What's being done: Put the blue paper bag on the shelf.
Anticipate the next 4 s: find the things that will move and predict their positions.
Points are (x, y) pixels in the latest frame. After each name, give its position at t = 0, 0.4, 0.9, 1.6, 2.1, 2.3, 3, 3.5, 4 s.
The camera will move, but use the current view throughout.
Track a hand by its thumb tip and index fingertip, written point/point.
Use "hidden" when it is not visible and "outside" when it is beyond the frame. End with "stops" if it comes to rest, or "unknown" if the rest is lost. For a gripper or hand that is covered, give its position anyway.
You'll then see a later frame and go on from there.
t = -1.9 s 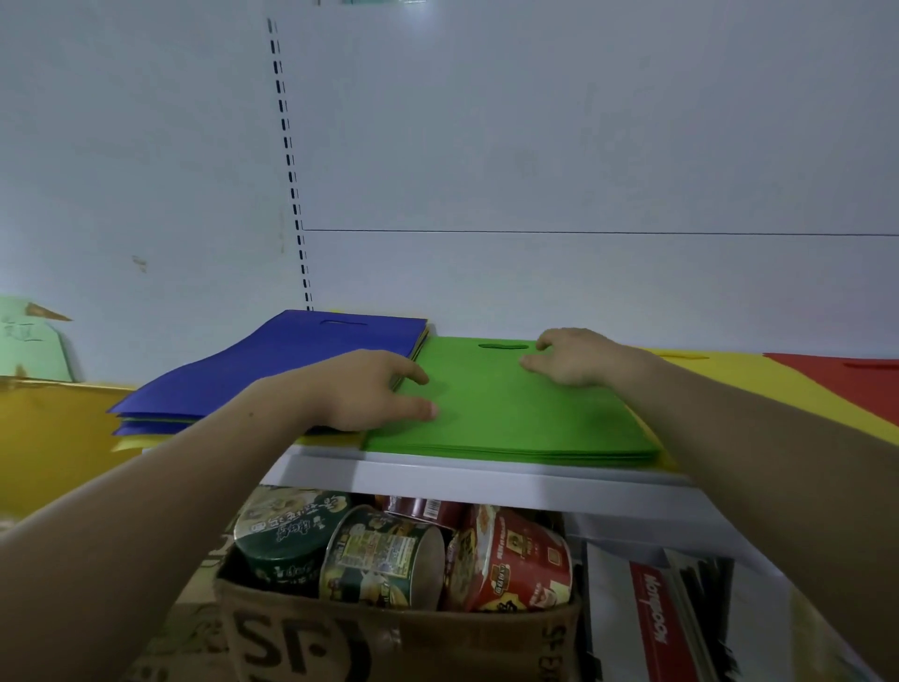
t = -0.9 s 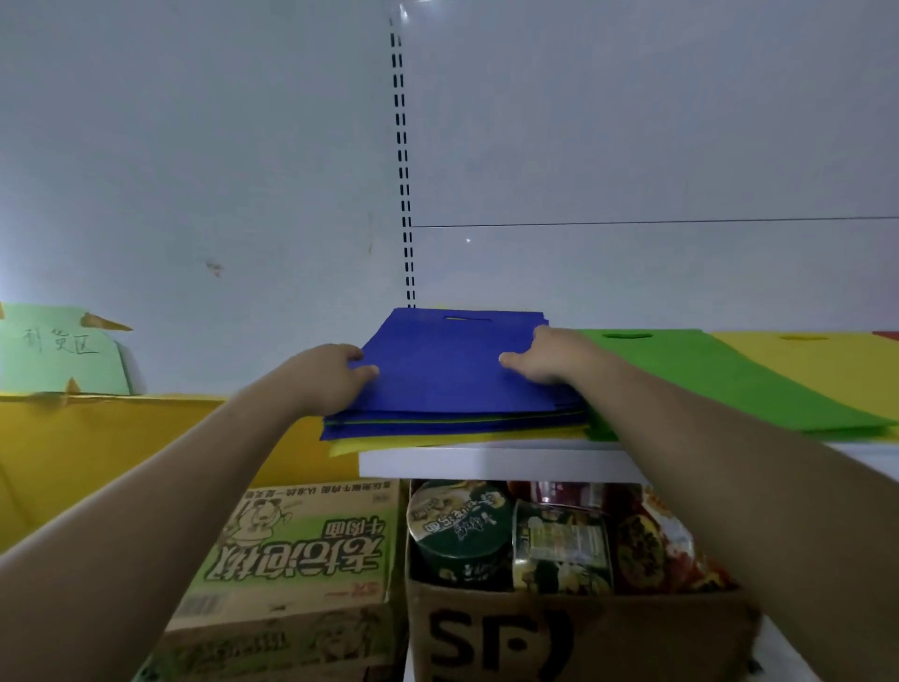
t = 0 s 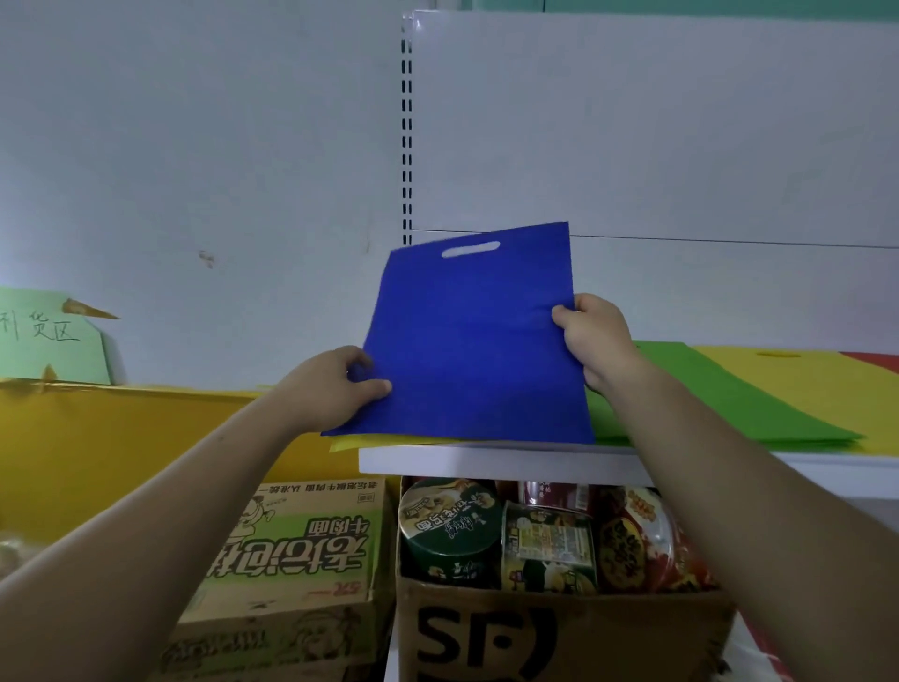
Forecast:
blue bag with cut-out handle: (471, 337) (472, 301) (559, 334) outside outside outside outside outside outside
left hand: (391, 375)/(373, 360) (354, 339)/(349, 290) (426, 363)/(426, 307) outside outside outside outside outside outside
right hand: (557, 309)/(543, 312) (581, 283)/(572, 276) (684, 334)/(696, 322) outside outside outside outside outside outside

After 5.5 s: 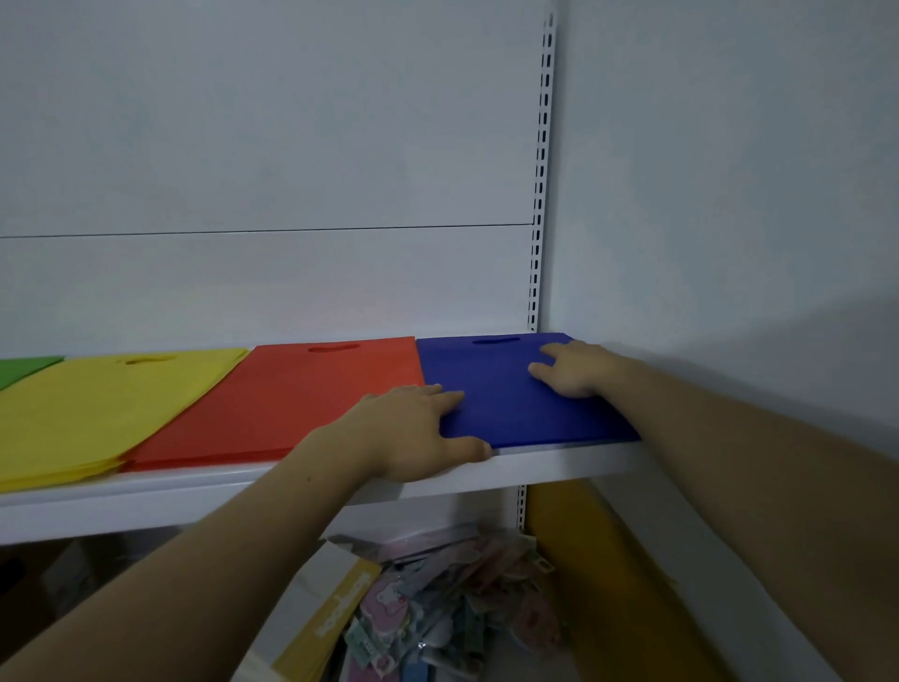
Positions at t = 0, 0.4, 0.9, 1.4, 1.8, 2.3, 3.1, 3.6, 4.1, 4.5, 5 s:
blue bag with cut-out handle: (513, 385) (509, 384) (475, 370) stops
left hand: (491, 446)/(463, 389) (489, 447)/(459, 394) (428, 419)/(406, 371) outside outside outside outside outside outside outside outside
right hand: (532, 362)/(553, 351) (526, 362)/(552, 363) (474, 343)/(503, 333) (77, 355)/(152, 327) outside outside outside outside outside outside unknown

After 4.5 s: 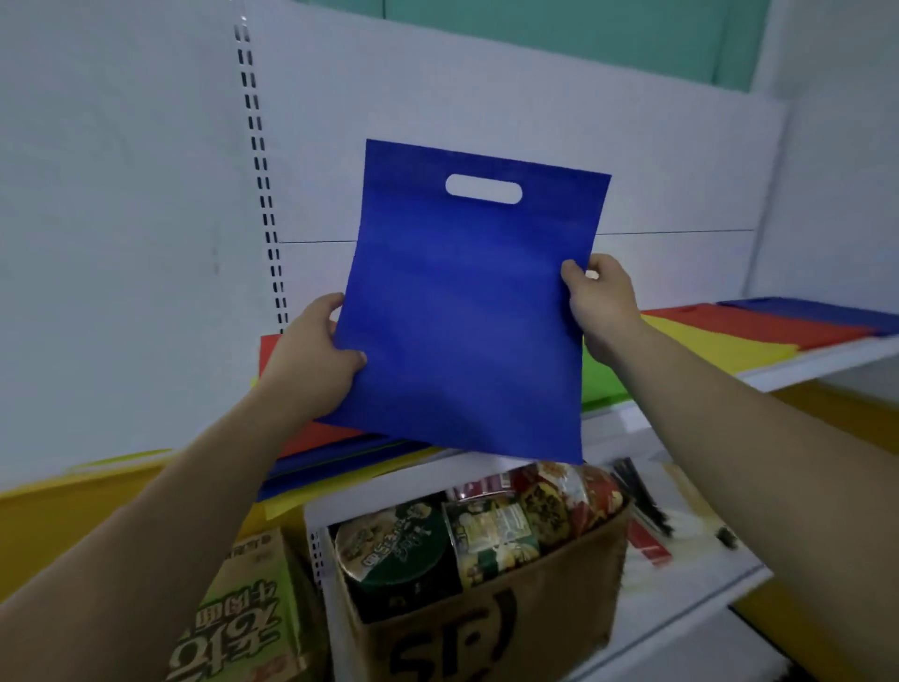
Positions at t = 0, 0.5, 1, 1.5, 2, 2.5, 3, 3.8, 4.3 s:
blue bag with cut-out handle: (468, 301) (817, 338) outside outside outside outside outside (874, 282) (861, 311)
left hand: (359, 345)/(353, 289) (657, 356)/(693, 297) outside outside outside outside outside/(887, 277) (846, 296)/(819, 275) (867, 319)/(822, 318)
right hand: (566, 262)/(565, 261) outside outside outside outside outside outside (868, 254)/(860, 243) (833, 299)/(819, 288)

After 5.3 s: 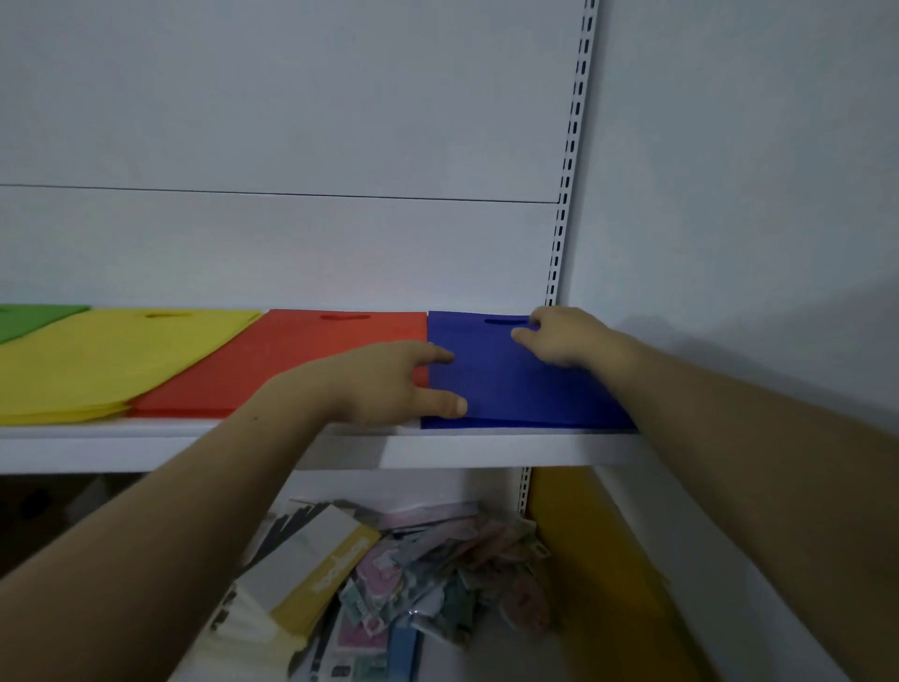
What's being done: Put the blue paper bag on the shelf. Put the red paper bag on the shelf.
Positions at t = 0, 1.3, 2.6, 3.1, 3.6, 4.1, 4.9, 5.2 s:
left hand: (469, 403)/(456, 346) outside outside outside outside outside outside outside
right hand: (515, 328)/(534, 329) outside outside outside outside outside outside unknown

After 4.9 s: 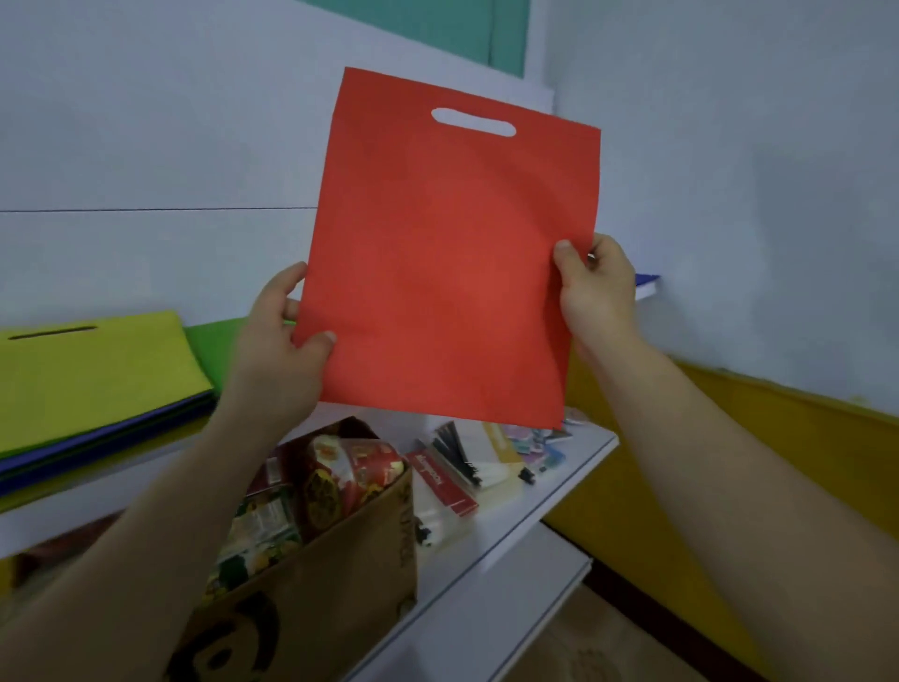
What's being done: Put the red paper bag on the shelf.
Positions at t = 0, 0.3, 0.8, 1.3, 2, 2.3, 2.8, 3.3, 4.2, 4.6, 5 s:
red bag with cut-out handle: (447, 250) (596, 254) (732, 258) (725, 245) (595, 233) (533, 243) (486, 266) (473, 312) (463, 314) (443, 308) (443, 308)
left hand: (325, 328)/(305, 258) (499, 322)/(489, 262) (644, 315)/(641, 265) (651, 279)/(642, 242) (581, 259)/(574, 228) (549, 263)/(537, 233) (526, 268)/(514, 237) (539, 293)/(513, 289) (558, 305)/(528, 295) (556, 275)/(529, 259) (543, 283)/(513, 260)
right hand: (563, 239)/(562, 247) (732, 243)/(734, 250) (876, 253)/(876, 258) (826, 228)/(825, 232) (674, 212)/(674, 213) (614, 218)/(612, 217) (567, 226)/(564, 228) (539, 269)/(536, 256) (536, 285)/(523, 285) (523, 258)/(507, 250) (497, 260)/(477, 250)

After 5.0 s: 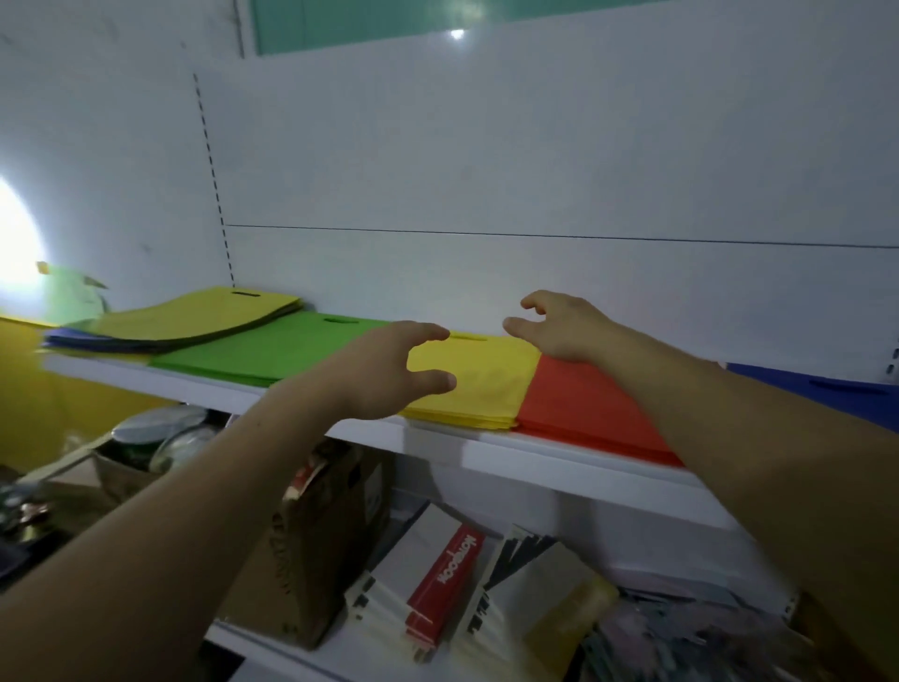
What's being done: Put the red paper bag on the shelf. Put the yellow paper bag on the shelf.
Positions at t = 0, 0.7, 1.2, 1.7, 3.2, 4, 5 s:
yellow bag with cut-out handle: (190, 315) (190, 315) (190, 315) (204, 321) (190, 242) (187, 249) (460, 360)
left hand: (457, 372)/(451, 322) (50, 361)/(70, 316) (75, 321)/(84, 291) (116, 310)/(130, 297) (97, 285)/(107, 287) (96, 290)/(94, 266) (347, 385)/(353, 337)
right hand: (501, 320)/(521, 301) (170, 301)/(217, 289) (158, 284)/(195, 273) (219, 306)/(261, 302) (223, 230)/(226, 231) (226, 222)/(249, 232) (694, 383)/(709, 439)

